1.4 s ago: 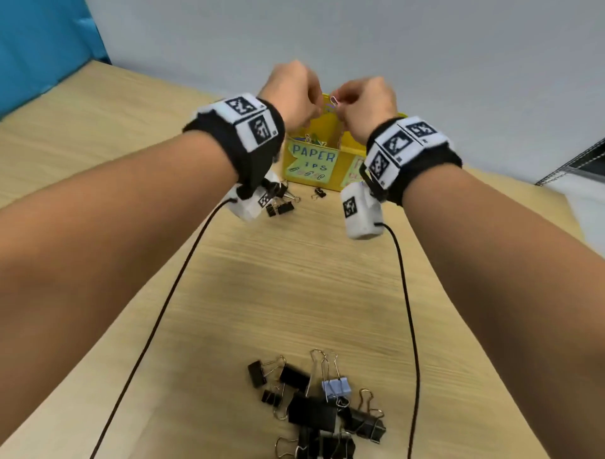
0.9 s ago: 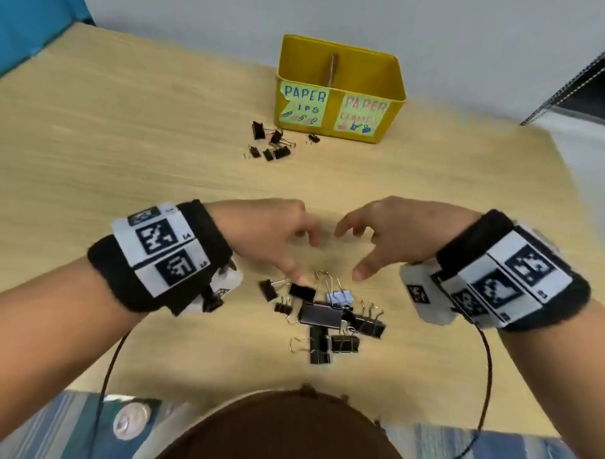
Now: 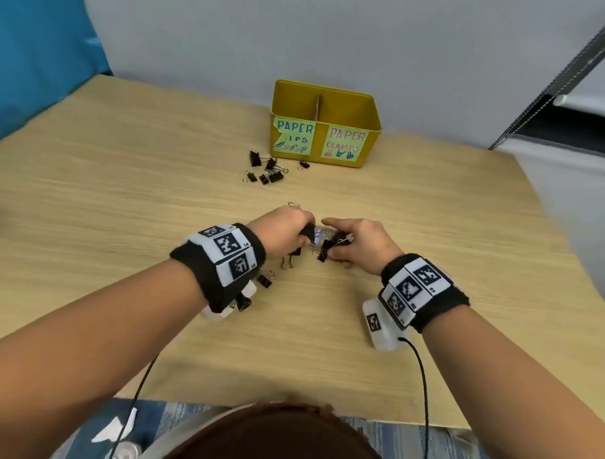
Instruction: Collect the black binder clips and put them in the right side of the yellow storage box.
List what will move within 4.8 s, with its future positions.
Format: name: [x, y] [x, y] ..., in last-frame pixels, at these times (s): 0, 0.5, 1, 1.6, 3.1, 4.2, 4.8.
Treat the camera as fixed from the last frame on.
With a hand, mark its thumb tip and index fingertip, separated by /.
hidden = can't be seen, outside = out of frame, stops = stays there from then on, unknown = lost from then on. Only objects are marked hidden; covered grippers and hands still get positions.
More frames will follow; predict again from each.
large black binder clip: [308, 233] [339, 100] hidden hidden hidden hidden hidden
bunch of black binder clips: [336, 242] [366, 98] [325, 122] stops
wide black binder clip: [286, 253] [286, 253] [286, 253] [286, 253] [297, 228] [335, 143] hidden
black binder clip: [297, 295] [297, 295] [297, 295] [263, 252] hidden hidden hidden
black binder clip: [239, 279] [239, 279] [239, 279] [239, 279] [249, 267] [246, 193] [300, 130]
small black binder clip: [264, 280] [264, 280] [264, 280] [261, 256] hidden hidden hidden
left hand: [310, 237]/[313, 224] [345, 99]/[343, 97] [312, 204]/[319, 175] [255, 262]/[272, 248] [248, 263]/[251, 255] [245, 193]/[248, 186] [292, 128]/[301, 121]
right hand: [328, 252]/[321, 221] [362, 91]/[359, 83] [314, 197]/[306, 172] [309, 253]/[300, 241] [289, 233]/[289, 223] [324, 146]/[319, 143] [343, 131]/[342, 116]

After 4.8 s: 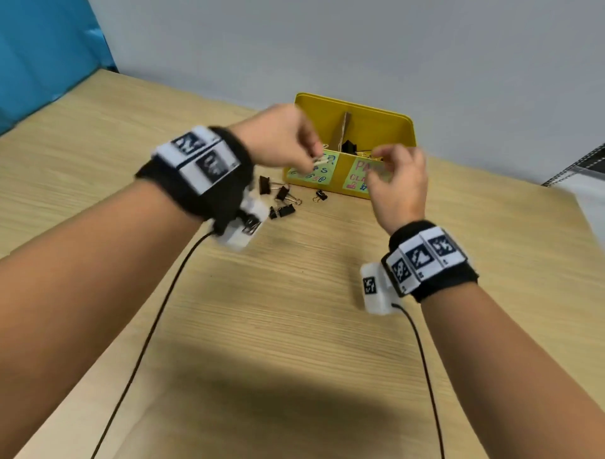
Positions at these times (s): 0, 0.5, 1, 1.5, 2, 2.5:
bunch of small black binder clips: [279, 199] [279, 199] [281, 201] [282, 209] [306, 218] [345, 218]
left hand: [308, 165]/[320, 155] [258, 146]/[275, 135] [273, 219]/[291, 191] [283, 237]/[285, 195] [281, 230]/[282, 204] [295, 229]/[298, 226]
right hand: [371, 169]/[372, 150] [294, 230]/[309, 188] [277, 215]/[297, 193] [280, 231]/[288, 200] [306, 230]/[308, 214] [330, 228]/[331, 232]

